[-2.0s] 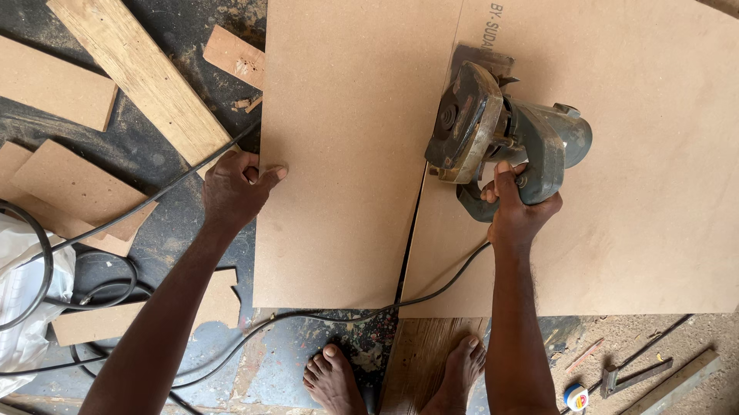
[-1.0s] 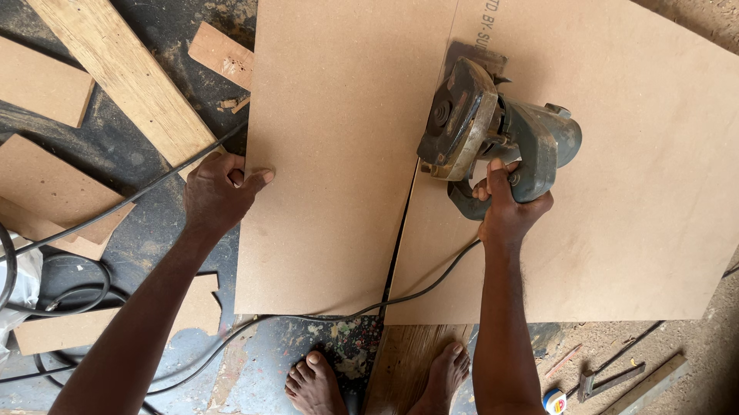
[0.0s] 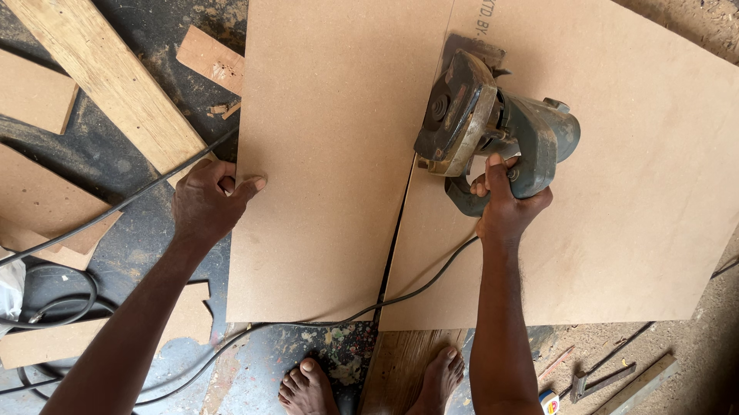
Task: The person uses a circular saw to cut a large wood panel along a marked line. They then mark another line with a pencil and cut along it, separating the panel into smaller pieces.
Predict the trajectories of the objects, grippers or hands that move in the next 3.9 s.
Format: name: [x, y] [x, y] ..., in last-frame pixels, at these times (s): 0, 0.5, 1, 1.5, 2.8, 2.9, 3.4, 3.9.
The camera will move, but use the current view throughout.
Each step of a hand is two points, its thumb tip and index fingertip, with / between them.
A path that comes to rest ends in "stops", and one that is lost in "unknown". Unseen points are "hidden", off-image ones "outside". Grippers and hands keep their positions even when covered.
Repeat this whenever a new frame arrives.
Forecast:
green circular saw: [495, 126] [500, 118] [501, 108] [498, 100] [504, 85] [504, 84] [507, 77] [512, 70]
narrow MDF panel piece: [328, 150] [329, 145] [329, 142] [329, 142] [329, 137] [329, 137] [329, 135] [332, 130]
right hand: [493, 159]/[499, 166] [497, 150]/[505, 158] [499, 141]/[505, 149] [499, 137]/[506, 144] [505, 123]/[511, 129] [505, 120]/[513, 127] [507, 112]/[514, 119] [510, 107]/[519, 112]

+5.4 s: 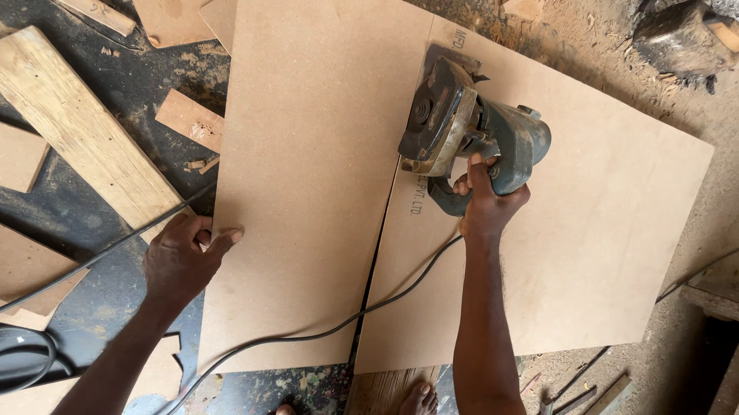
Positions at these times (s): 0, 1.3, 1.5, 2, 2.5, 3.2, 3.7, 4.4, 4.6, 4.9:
green circular saw: [473, 129] [475, 113] [475, 110] [476, 102] [477, 96] [478, 89] [478, 84] [482, 80] stops
right hand: [474, 158]/[483, 163] [479, 141]/[487, 147] [480, 139]/[488, 143] [481, 131]/[490, 136] [484, 125]/[492, 130] [485, 116]/[494, 120] [485, 111]/[494, 117] [489, 104]/[498, 110] [489, 102]/[497, 107] [489, 97]/[497, 105]

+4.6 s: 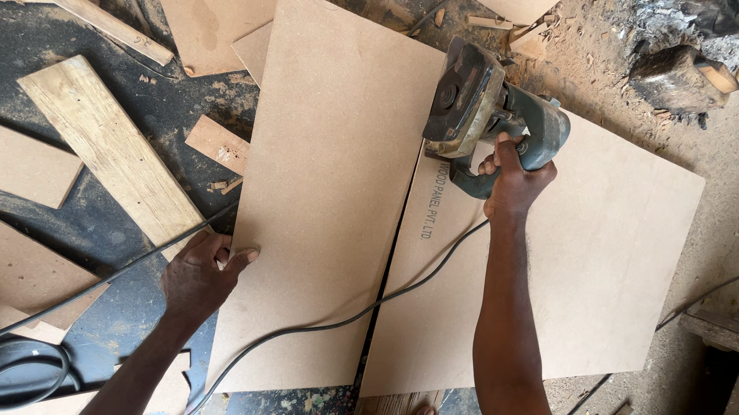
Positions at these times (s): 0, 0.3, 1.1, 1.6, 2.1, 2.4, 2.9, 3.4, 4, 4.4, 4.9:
green circular saw: [494, 115] [495, 113] [499, 106] [498, 103] [500, 100] [500, 97] [500, 92] [492, 90] [496, 89] [527, 115] [571, 244]
left hand: [254, 257]/[229, 260] [254, 257]/[227, 261] [254, 257]/[228, 262] [254, 257]/[229, 260] [254, 257]/[227, 261] [253, 257]/[228, 262] [247, 256]/[230, 258] [239, 252]/[230, 254] [237, 251]/[228, 259] [237, 252]/[225, 259] [250, 260]/[220, 268]
right hand: [502, 138]/[509, 144] [502, 135]/[510, 142] [505, 129]/[512, 134] [507, 123]/[512, 130] [508, 119]/[514, 125] [509, 116]/[512, 122] [510, 110]/[512, 115] [510, 103]/[514, 109] [512, 98]/[518, 97] [548, 124]/[553, 126] [616, 261]/[614, 266]

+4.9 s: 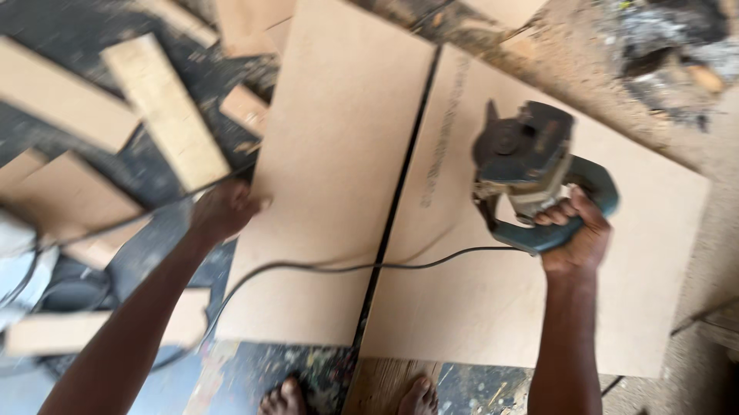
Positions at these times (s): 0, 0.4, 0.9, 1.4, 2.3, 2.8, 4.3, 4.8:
green circular saw: [537, 175] [526, 232] [335, 163] [97, 103] [127, 79] [122, 83] stops
narrow MDF panel piece: [330, 175] [339, 173] [339, 173] [339, 173] [339, 173] [339, 173] [326, 169] [460, 200]
black power cord: [323, 270] [302, 277] [247, 254] [216, 277] [229, 291] [229, 294] [133, 310] [190, 312]
left hand: [267, 204]/[241, 210] [262, 242]/[246, 215] [222, 391]/[213, 371] [226, 383]/[217, 361] [226, 373]/[216, 352] [230, 370]/[220, 351] [72, 346]/[72, 357] [136, 365]/[123, 348]
right hand: [578, 190]/[577, 196] [569, 263]/[574, 279] [376, 177]/[377, 202] [91, 69]/[112, 104] [168, 26]/[154, 51] [260, 89]/[267, 83] [283, 67]/[292, 4] [543, 148]/[553, 113]

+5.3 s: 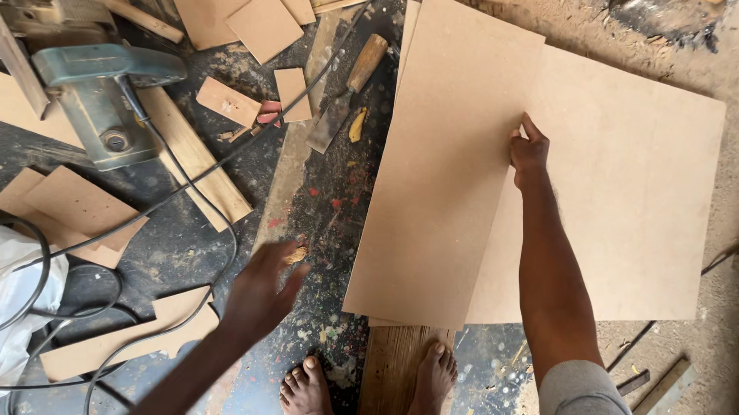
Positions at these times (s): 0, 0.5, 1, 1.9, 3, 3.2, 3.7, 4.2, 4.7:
narrow MDF panel piece: [445, 167] [451, 171] [449, 169] [445, 171] [436, 197] [436, 200] [437, 199] [439, 181] [447, 172]
left hand: [302, 272]/[291, 250] [389, 231]/[379, 199] [390, 240]/[383, 204] [387, 247]/[380, 216] [379, 331]/[373, 291] [378, 335]/[369, 293] [365, 330]/[369, 296] [368, 332]/[368, 299] [416, 136]/[397, 95]
right hand: [511, 132]/[522, 112] [500, 125]/[514, 112] [493, 133]/[512, 115] [489, 146]/[510, 117] [473, 324]/[496, 275] [472, 337]/[496, 279] [471, 336]/[496, 280] [473, 340]/[495, 280] [479, 210]/[509, 177]

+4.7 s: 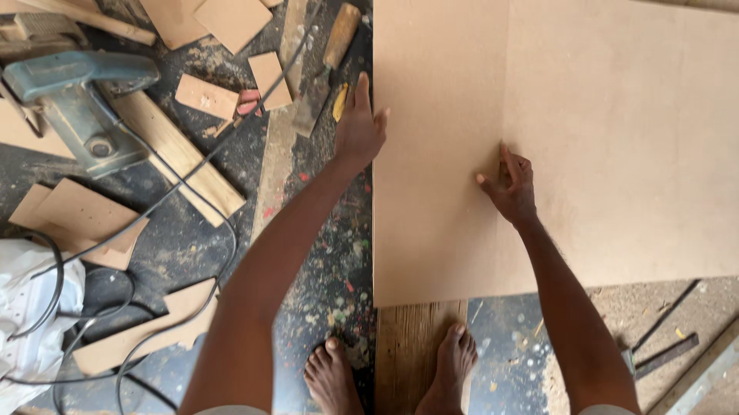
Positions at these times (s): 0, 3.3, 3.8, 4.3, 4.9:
narrow MDF panel piece: [439, 141] [432, 171] [435, 169] [443, 150] [451, 138]
right hand: [471, 175]/[499, 135] [373, 288]/[372, 274] [378, 281]/[377, 272] [381, 286]/[384, 270] [544, 282]/[533, 274]

